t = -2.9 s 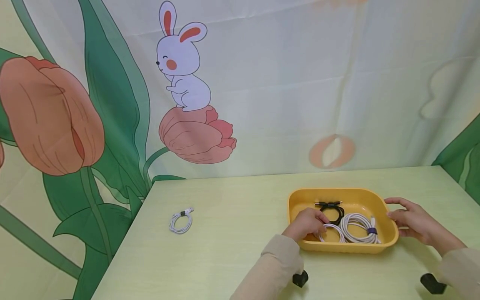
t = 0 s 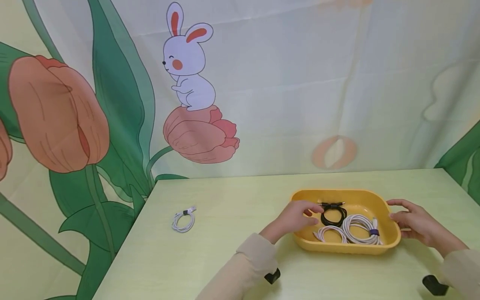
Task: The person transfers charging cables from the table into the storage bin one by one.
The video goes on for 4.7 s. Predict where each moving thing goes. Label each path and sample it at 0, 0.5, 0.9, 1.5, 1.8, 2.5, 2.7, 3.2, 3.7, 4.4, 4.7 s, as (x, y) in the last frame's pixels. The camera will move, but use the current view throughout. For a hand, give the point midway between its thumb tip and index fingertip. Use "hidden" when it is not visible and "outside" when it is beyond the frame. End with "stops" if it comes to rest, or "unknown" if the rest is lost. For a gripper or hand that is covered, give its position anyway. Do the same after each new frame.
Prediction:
left hand: (306, 209) (302, 208) (293, 207) (283, 204) (276, 204) (258, 197) (254, 195) (245, 196) (237, 198) (226, 201) (222, 202)

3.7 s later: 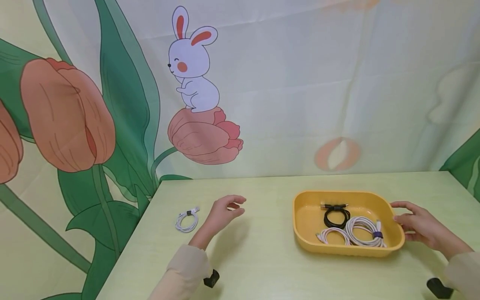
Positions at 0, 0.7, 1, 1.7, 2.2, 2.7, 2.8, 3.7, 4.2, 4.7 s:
left hand: (240, 198) (229, 201) (225, 202) (215, 204) (208, 205) (203, 203) (201, 204) (193, 206) (189, 206) (187, 207)

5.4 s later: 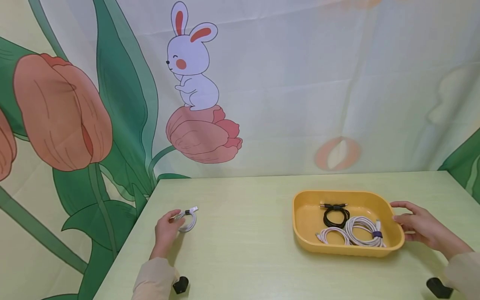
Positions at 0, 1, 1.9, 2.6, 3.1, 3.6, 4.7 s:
white coiled cable with black strap: (187, 220) (185, 220) (185, 220) (184, 220) (185, 220) (190, 219) (202, 214)
left hand: (184, 207) (179, 213) (179, 213) (179, 212) (180, 211) (185, 209) (196, 204)

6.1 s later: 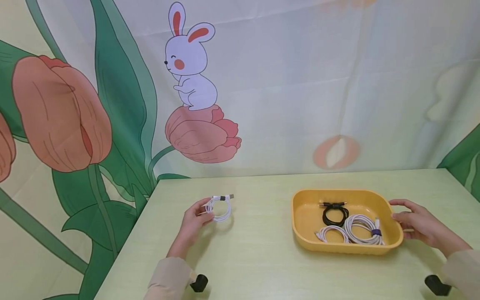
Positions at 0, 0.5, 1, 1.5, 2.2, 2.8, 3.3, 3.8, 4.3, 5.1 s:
white coiled cable with black strap: (219, 208) (227, 208) (235, 206) (240, 206) (250, 205) (261, 204) (267, 204) (276, 205) (283, 206) (293, 206)
left hand: (211, 199) (218, 199) (224, 198) (229, 197) (237, 196) (246, 195) (252, 194) (260, 195) (266, 195) (275, 194)

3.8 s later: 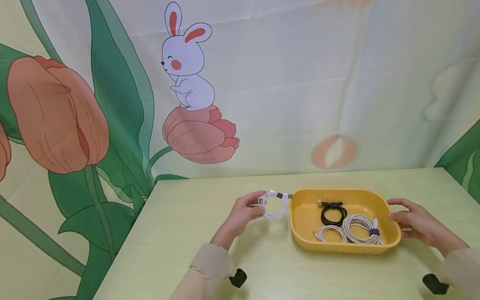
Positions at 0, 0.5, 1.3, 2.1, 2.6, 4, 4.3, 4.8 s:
white coiled cable with black strap: (275, 205) (281, 206) (291, 206) (300, 206) (306, 208) (307, 210) stops
left hand: (258, 195) (264, 195) (274, 194) (282, 193) (287, 195) (291, 194) stops

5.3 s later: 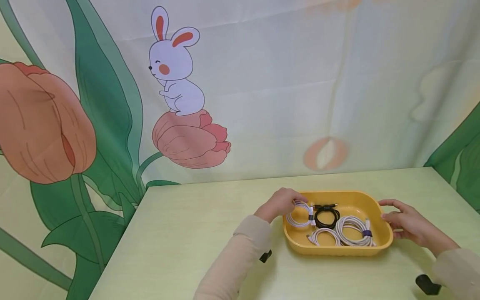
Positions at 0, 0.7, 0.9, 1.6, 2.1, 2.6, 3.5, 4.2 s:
white coiled cable with black strap: (300, 213) (301, 214) (301, 214) (302, 214) (303, 215) (304, 215) (306, 218) (308, 220)
left hand: (287, 197) (290, 197) (290, 197) (291, 198) (292, 197) (293, 198) (296, 203) (297, 207)

